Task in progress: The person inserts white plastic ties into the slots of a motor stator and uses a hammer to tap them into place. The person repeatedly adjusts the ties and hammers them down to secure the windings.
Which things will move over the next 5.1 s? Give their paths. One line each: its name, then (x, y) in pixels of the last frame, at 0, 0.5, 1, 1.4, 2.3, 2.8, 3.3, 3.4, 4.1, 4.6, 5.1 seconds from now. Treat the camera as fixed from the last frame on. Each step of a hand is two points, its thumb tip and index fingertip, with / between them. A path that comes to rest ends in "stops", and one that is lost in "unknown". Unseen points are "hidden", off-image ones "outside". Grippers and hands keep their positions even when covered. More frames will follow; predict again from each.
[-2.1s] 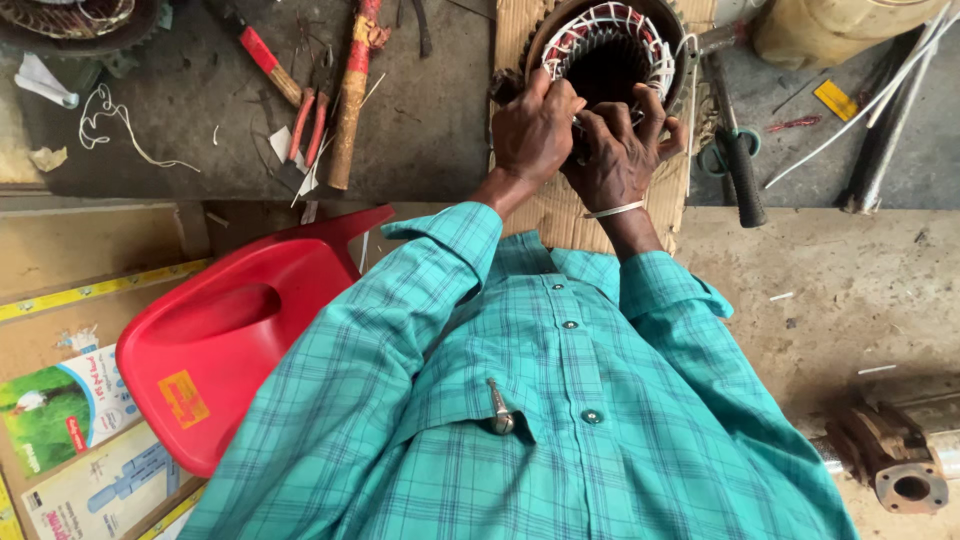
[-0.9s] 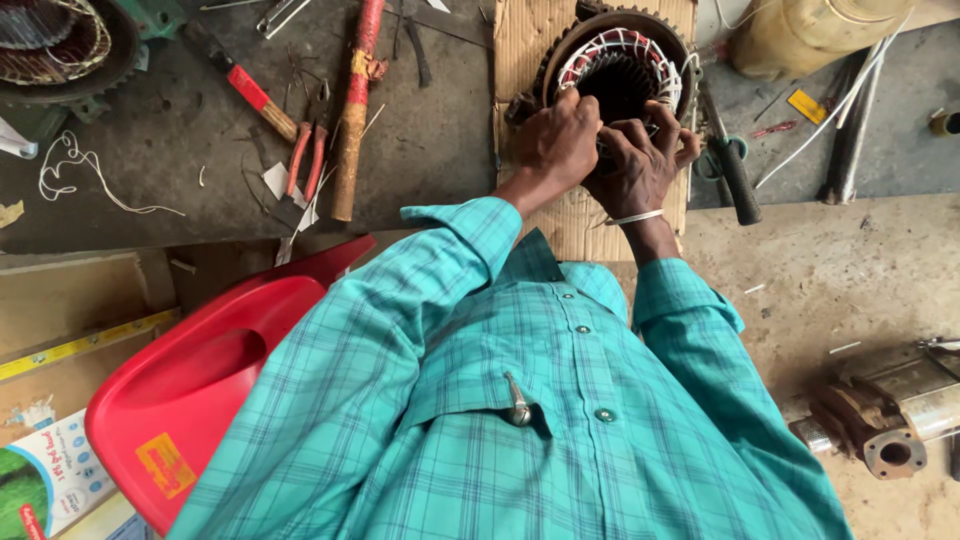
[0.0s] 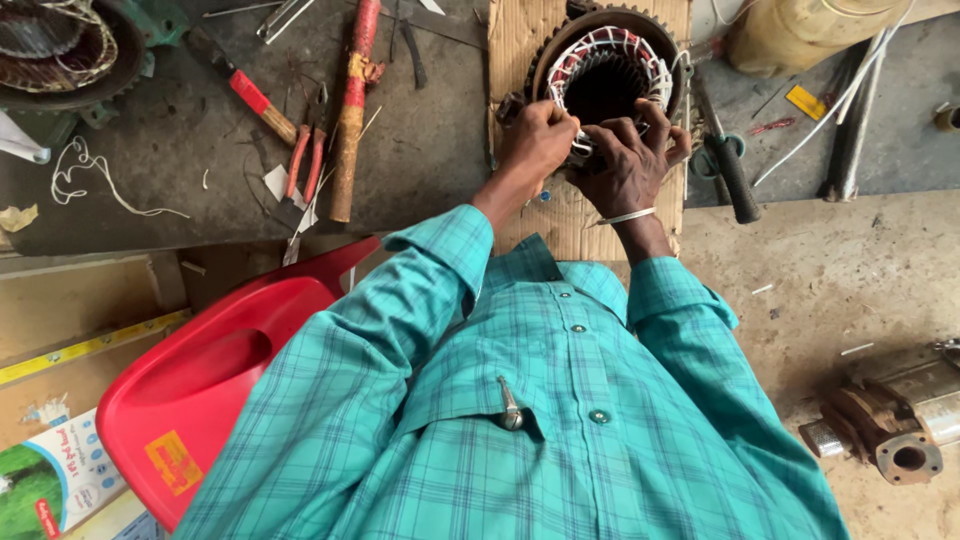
motor stator with laced windings: (607, 87) (603, 83) (602, 93) (602, 80) (573, 106) stops
red-tipped hammer with black grip: (720, 138) (720, 138) (720, 138) (720, 138) (708, 74) (738, 148) (696, 132) (709, 155) (680, 179) (684, 202) (693, 185)
brown cardboard sheet: (586, 126) (586, 126) (586, 126) (596, 117) (560, 136) stops
white tie cord: (578, 138) (568, 128) (543, 121) (582, 132) (579, 162) (574, 168) (561, 162) (564, 167) (568, 159) (572, 168) (572, 169)
left hand: (577, 118)/(568, 130) (580, 126)/(567, 118) (542, 125)/(530, 122) (605, 159)/(576, 127) (567, 214)/(563, 210) (561, 209)/(560, 207) (557, 200)/(558, 195) (564, 204)/(565, 200) stops
right hand: (570, 162)/(586, 129) (565, 169)/(585, 127) (534, 151)/(572, 131) (613, 154)/(618, 104) (739, 83)/(743, 69) (700, 133)/(701, 177) (669, 129)/(709, 137) (688, 150)/(726, 152) (664, 154)/(677, 196) (657, 181)/(684, 214) (669, 170)/(712, 198)

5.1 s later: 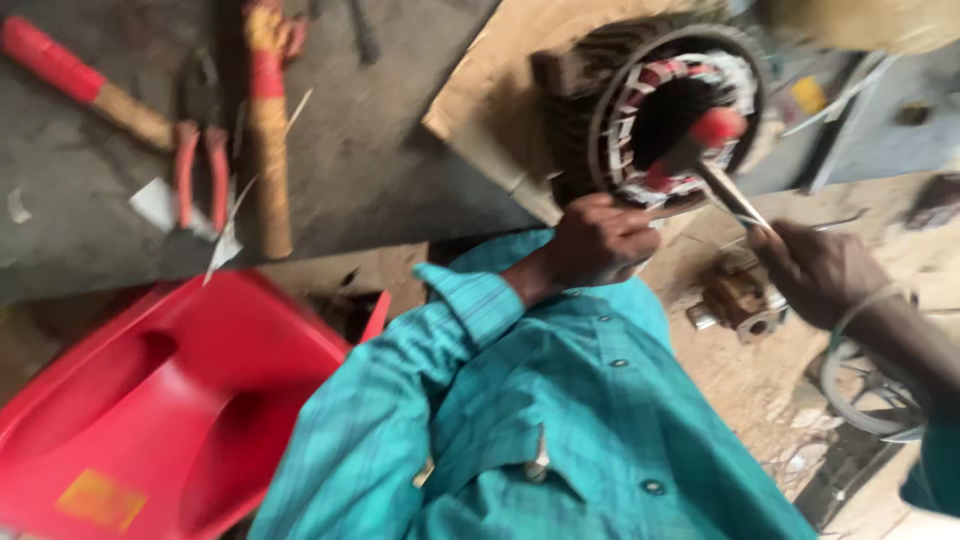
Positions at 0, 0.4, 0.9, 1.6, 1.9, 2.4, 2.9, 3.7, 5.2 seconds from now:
motor stator with laced windings: (663, 117) (663, 117) (663, 117) (663, 117) (663, 117) (663, 117) (663, 117) (663, 117) (725, 106)
red-tipped hammer with black grip: (747, 213) (770, 154) (783, 159) (760, 176) (745, 214) (728, 236) (768, 139) (832, 94) (743, 98)
white tie cord: (657, 206) (655, 198) (659, 196) (662, 192) (673, 182) (681, 177) (689, 172) (681, 175) (687, 183)
left hand: (646, 250)/(645, 243) (645, 246)/(640, 244) (648, 244)/(655, 237) (657, 233)/(659, 226) (661, 213)/(661, 213) (657, 198)/(638, 200) (665, 204)/(651, 201) (657, 222)/(638, 223) (693, 193)/(685, 171)
right hand: (762, 230)/(780, 255) (769, 197)/(779, 241) (780, 205)/(808, 227) (772, 215)/(802, 241) (744, 249)/(767, 257) (730, 256)/(749, 265) (788, 178)/(783, 217) (834, 152)/(848, 181) (660, 239)/(723, 191)

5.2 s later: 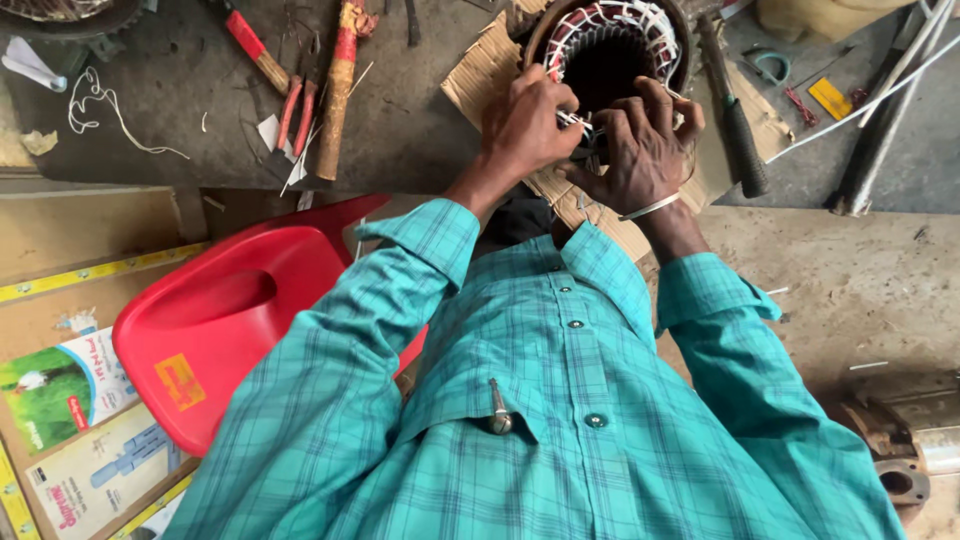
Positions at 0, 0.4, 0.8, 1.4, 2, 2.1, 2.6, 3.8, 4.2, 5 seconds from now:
motor stator with laced windings: (607, 63) (609, 64) (621, 76) (618, 77) (626, 71) (630, 69) (634, 69) (628, 71) (620, 67) (615, 64)
white tie cord: (571, 118) (574, 124) (586, 133) (597, 139) (604, 133) (602, 126) (602, 127) (607, 117) (588, 142) (572, 126)
left hand: (578, 126)/(568, 109) (577, 130)/(567, 115) (576, 107)/(576, 109) (586, 122)/(582, 102) (607, 117)/(587, 110) (603, 129)/(588, 119) (604, 129)/(591, 124) (606, 132)/(598, 122) (603, 172)/(581, 174) outside/(622, 43)
right hand: (561, 173)/(603, 119) (583, 161)/(603, 124) (572, 171)/(613, 126) (575, 168)/(620, 121) (583, 165)/(620, 122) (590, 157)/(619, 124) (596, 155)/(623, 120) (593, 148)/(616, 124) (587, 148)/(612, 121) (568, 171)/(603, 110)

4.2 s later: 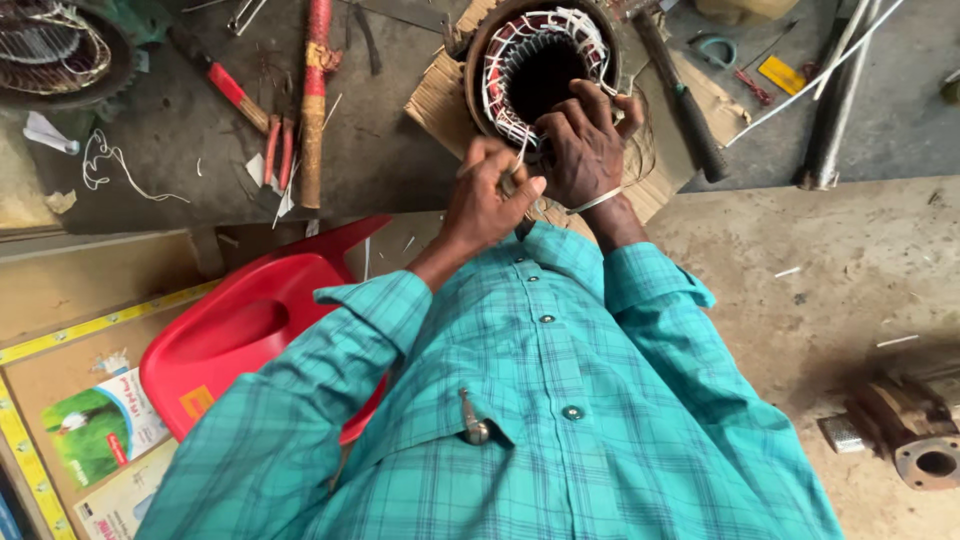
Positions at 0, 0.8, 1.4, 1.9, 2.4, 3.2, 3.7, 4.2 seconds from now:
motor stator with laced windings: (543, 75) (538, 73) (544, 64) (540, 60) (536, 46) (548, 64) (550, 62) (557, 48)
white tie cord: (522, 150) (517, 136) (532, 121) (533, 124) (537, 115) (527, 120) (516, 116) (519, 127)
left hand: (540, 176)/(521, 180) outside/(553, 51) (540, 46)/(548, 72) (552, 6)/(569, 62) outside/(565, 22) (520, 121)/(512, 125) (515, 121)/(495, 100) (530, 160)/(513, 157)
right hand: (528, 155)/(548, 127) (515, 179)/(534, 118) (520, 149)/(544, 111) (519, 156)/(537, 123) (520, 149)/(531, 102) (529, 137)/(534, 108) (528, 154)/(538, 110) (527, 132)/(536, 105)

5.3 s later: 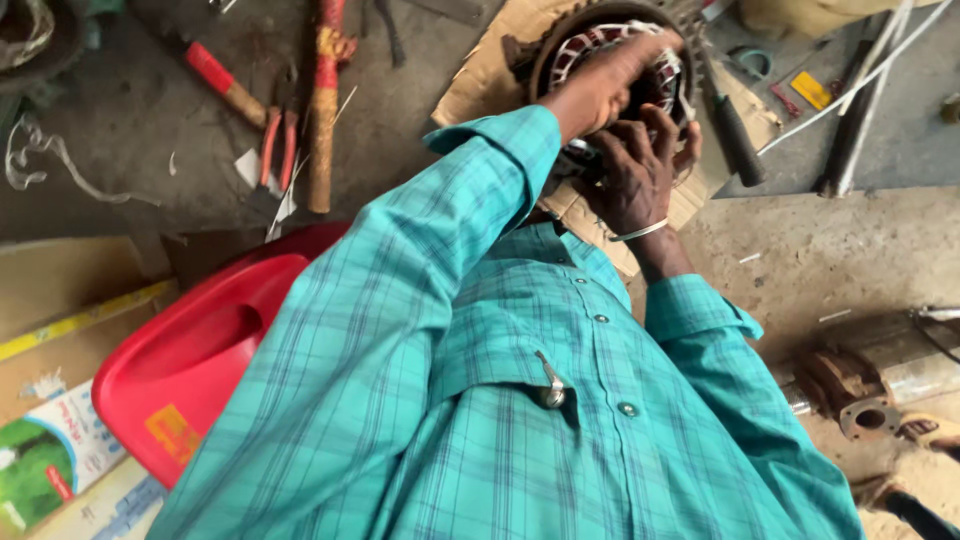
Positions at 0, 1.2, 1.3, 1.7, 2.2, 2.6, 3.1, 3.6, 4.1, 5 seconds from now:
motor stator with laced windings: (618, 83) (613, 87) (616, 80) (626, 82) (613, 92) (607, 68) (597, 85) stops
red-tipped hammer with black grip: (720, 93) (720, 93) (720, 93) (720, 93) (720, 93) (720, 93) (699, 22) (674, 197) (737, 198) (741, 117)
brown cardboard sheet: (603, 114) (603, 114) (603, 114) (603, 114) (603, 114) (613, 84) (600, 112) stops
white tie cord: (582, 145) (569, 116) (580, 118) (577, 148) (605, 131) (608, 123) (598, 151) (574, 136) (584, 154) (577, 145)
left hand: (683, 43)/(660, 79) (555, 88)/(550, 97) (578, 120)/(562, 110) (589, 163)/(564, 172) (617, 156)/(587, 153) (639, 188)/(615, 162) (603, 207)/(594, 188) (581, 199)/(579, 176) (568, 213)/(577, 191) (561, 217)/(577, 189)
right hand: (576, 183)/(591, 138) (580, 178)/(597, 137) (582, 176)/(597, 134) (595, 170)/(614, 131) (589, 149)/(602, 117) (680, 80)/(678, 48) (708, 27)/(713, 27) (675, 225)/(680, 245) (702, 215)/(704, 250) (732, 121)/(768, 165)

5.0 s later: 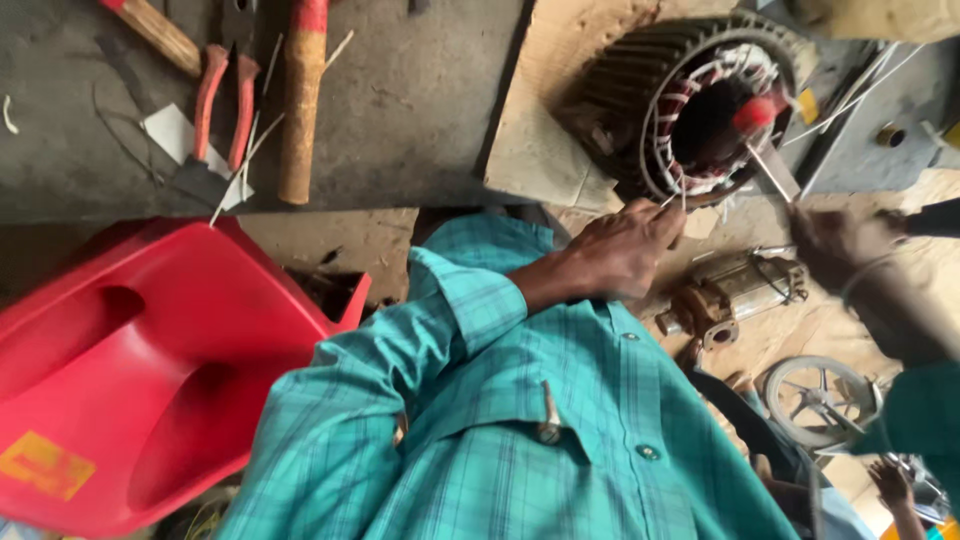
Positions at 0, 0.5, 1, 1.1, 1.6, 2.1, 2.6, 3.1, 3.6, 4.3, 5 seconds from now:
red-tipped hammer with black grip: (783, 180) (765, 188) (777, 187) (778, 171) (780, 154) (749, 211) (673, 264) (696, 240) (674, 244) (722, 218) (825, 143)
white tie cord: (678, 192) (682, 184) (683, 191) (674, 210) (681, 192) (671, 187) (682, 204) (633, 181) (638, 177) (692, 166) (669, 141)
left hand: (638, 264)/(664, 240) (644, 260)/(676, 209) (644, 259)/(671, 224) (649, 256)/(674, 216) (649, 241)/(667, 222) (669, 213)/(663, 206) (678, 219)/(675, 212) (605, 185)/(609, 186) (626, 215)/(627, 203) (706, 168)/(695, 156) (754, 72)/(717, 85)
right hand: (801, 200)/(803, 242) (781, 205)/(787, 251) (793, 197)/(812, 241) (799, 188)/(812, 231) (796, 179)/(818, 209) (750, 231)/(740, 255) (670, 265)/(657, 272) (700, 261)/(693, 274) (671, 261)/(662, 272) (716, 236)/(695, 257) (646, 221)/(701, 169)

